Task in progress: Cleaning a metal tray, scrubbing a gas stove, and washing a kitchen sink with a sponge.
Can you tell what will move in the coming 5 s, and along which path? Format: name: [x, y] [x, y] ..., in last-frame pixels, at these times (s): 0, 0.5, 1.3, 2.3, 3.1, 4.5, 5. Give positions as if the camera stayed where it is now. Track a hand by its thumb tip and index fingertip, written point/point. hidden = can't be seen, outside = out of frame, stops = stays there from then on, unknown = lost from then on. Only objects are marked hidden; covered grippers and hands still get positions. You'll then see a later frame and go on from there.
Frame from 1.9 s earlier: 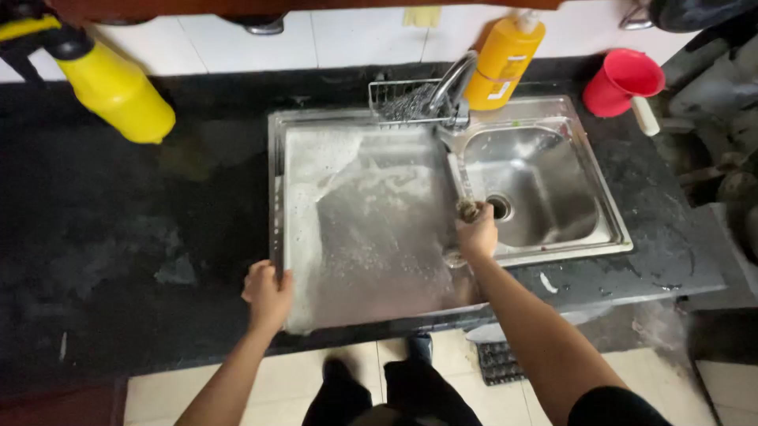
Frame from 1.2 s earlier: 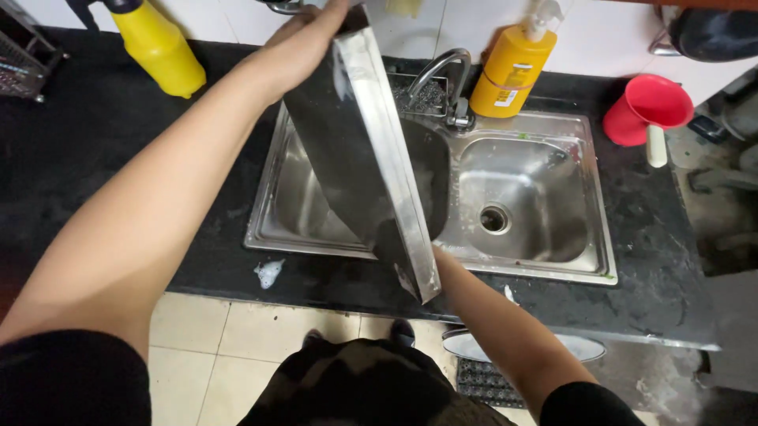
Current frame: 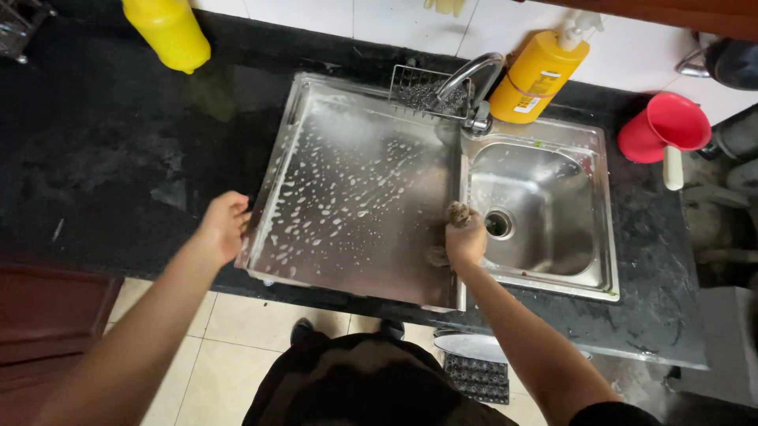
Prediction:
brown scrubbing cloth: [458, 215] [455, 216] [517, 247] stops
left hand: [247, 197]/[248, 203] [258, 209]/[263, 214] [275, 230]/[259, 223] [272, 219]/[259, 215] stops
right hand: [455, 219]/[463, 212] [447, 217]/[460, 206] [512, 137]/[506, 140] [482, 124]/[487, 116] [387, 148]/[378, 157] [298, 242]/[291, 239] [342, 223]/[336, 219]

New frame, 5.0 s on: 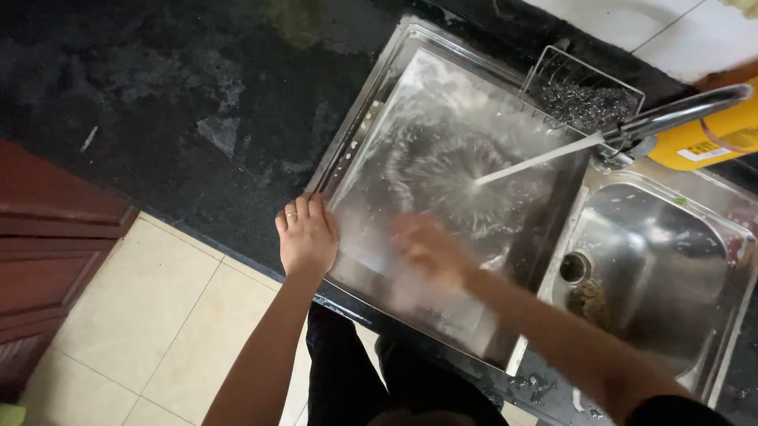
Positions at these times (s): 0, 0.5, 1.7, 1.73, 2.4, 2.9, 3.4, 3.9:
rectangular metal tray: [450, 204] [454, 205] [430, 199] [429, 195] [432, 195] [432, 195] [431, 205] [447, 209]
left hand: [329, 211]/[319, 198] [329, 212]/[321, 193] [454, 247]/[463, 214] [450, 245]/[457, 211] [455, 261]/[471, 241] [481, 311]/[508, 309] [458, 335]/[476, 347] [477, 334]/[498, 312]
right hand: [413, 237]/[405, 228] [446, 176]/[446, 154] [542, 181]/[575, 167] [534, 171]/[565, 159] [567, 291]/[564, 272] [559, 313]/[569, 299] [552, 236]/[562, 234] [553, 325]/[557, 310]

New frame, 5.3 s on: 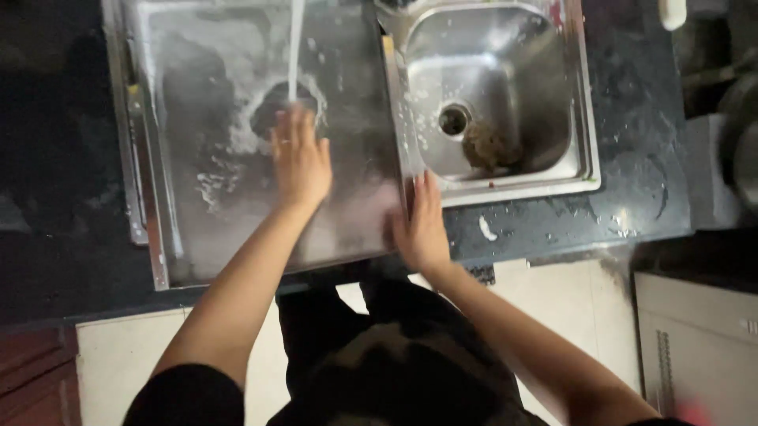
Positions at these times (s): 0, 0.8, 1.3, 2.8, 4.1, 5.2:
rectangular metal tray: [272, 142] [272, 142] [275, 145] [268, 150] [268, 150] [324, 216]
left hand: [328, 144]/[315, 123] [154, 264]/[125, 244] [232, 252]/[187, 287] [258, 146]/[232, 123] [267, 172]/[257, 147] [191, 208]/[188, 204]
right hand: [396, 211]/[418, 176] [273, 130]/[262, 104] [307, 162]/[294, 138] [322, 125]/[331, 96] [344, 140]/[344, 115] [459, 154]/[475, 136]

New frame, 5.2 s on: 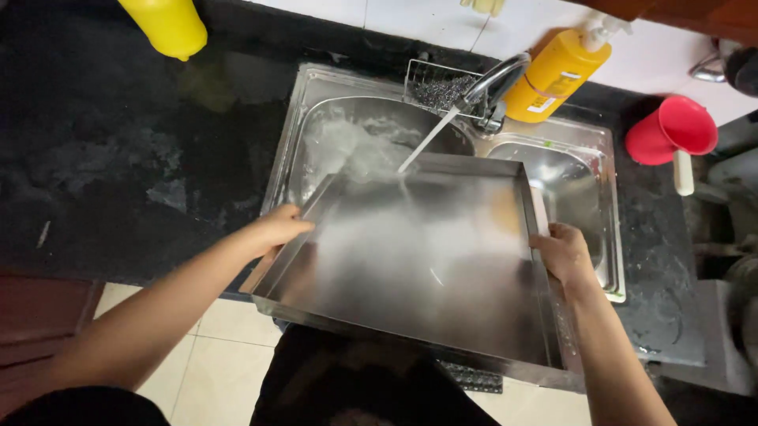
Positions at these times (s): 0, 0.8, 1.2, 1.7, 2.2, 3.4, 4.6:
rectangular metal tray: [415, 260] [353, 222] [406, 190] [410, 195] [366, 223] [427, 230] [334, 220]
left hand: [314, 229]/[305, 226] [279, 213]/[269, 190] [344, 78]/[345, 94] [368, 69]/[355, 86] [272, 216]/[256, 218] [340, 207]/[323, 221] [263, 232]/[261, 220]
right hand: [524, 241]/[534, 233] [441, 226]/[449, 214] [429, 236]/[431, 221] [437, 234]/[434, 225] [463, 234]/[465, 218] [506, 281]/[508, 279] [441, 188]/[441, 188]

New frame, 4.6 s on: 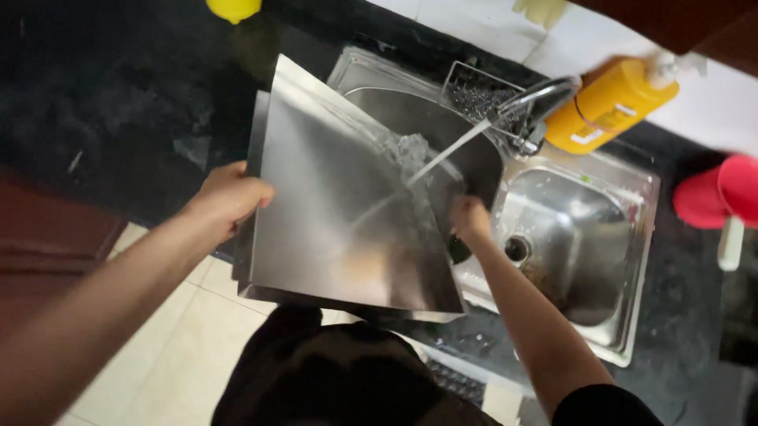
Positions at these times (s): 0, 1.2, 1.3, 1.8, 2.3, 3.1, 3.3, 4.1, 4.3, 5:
rectangular metal tray: [343, 207] [388, 218] [395, 217] [444, 189] [446, 179] [316, 173] [309, 198] [399, 194] [397, 194] [392, 188]
left hand: [268, 203]/[270, 191] [358, 173]/[354, 170] [367, 164]/[362, 159] [396, 105]/[366, 99] [367, 255]/[367, 266] [230, 244]/[232, 252] [211, 209]/[215, 217] [314, 116]/[324, 118] [288, 110]/[317, 117] [348, 183]/[369, 183]
right hand: [462, 200]/[463, 200] [519, 153]/[500, 166] [492, 191]/[457, 190] [451, 229]/[463, 214] [442, 217]/[461, 202] [189, 180]/[214, 179] [205, 204]/[222, 200] [431, 223]/[426, 223] [430, 211]/[430, 212] [531, 151]/[528, 147]

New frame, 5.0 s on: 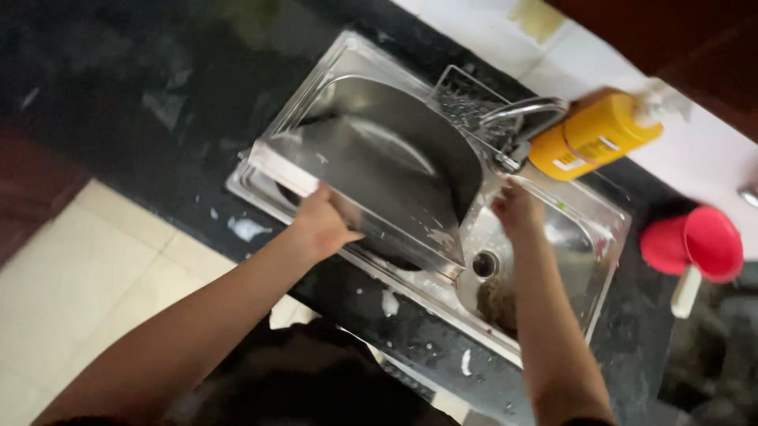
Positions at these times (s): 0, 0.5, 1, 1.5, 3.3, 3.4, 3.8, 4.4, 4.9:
rectangular metal tray: [361, 195] [370, 198] [380, 200] [372, 200] [373, 207] [373, 210] [369, 209] [361, 208] [361, 206]
left hand: [316, 183]/[339, 186] [365, 197]/[366, 197] [370, 207]/[368, 202] [365, 205]/[371, 200] [363, 218]/[369, 224] [361, 220]/[370, 226] [360, 224]/[370, 228] [353, 225]/[363, 226] [353, 225]/[363, 225]
right hand: [510, 179]/[508, 175] [525, 158]/[519, 159] [507, 203]/[494, 182] [445, 132]/[426, 131] [417, 163]/[403, 164] [402, 146]/[377, 148] [393, 145]/[381, 146] [435, 177]/[427, 181] [440, 180]/[439, 180]

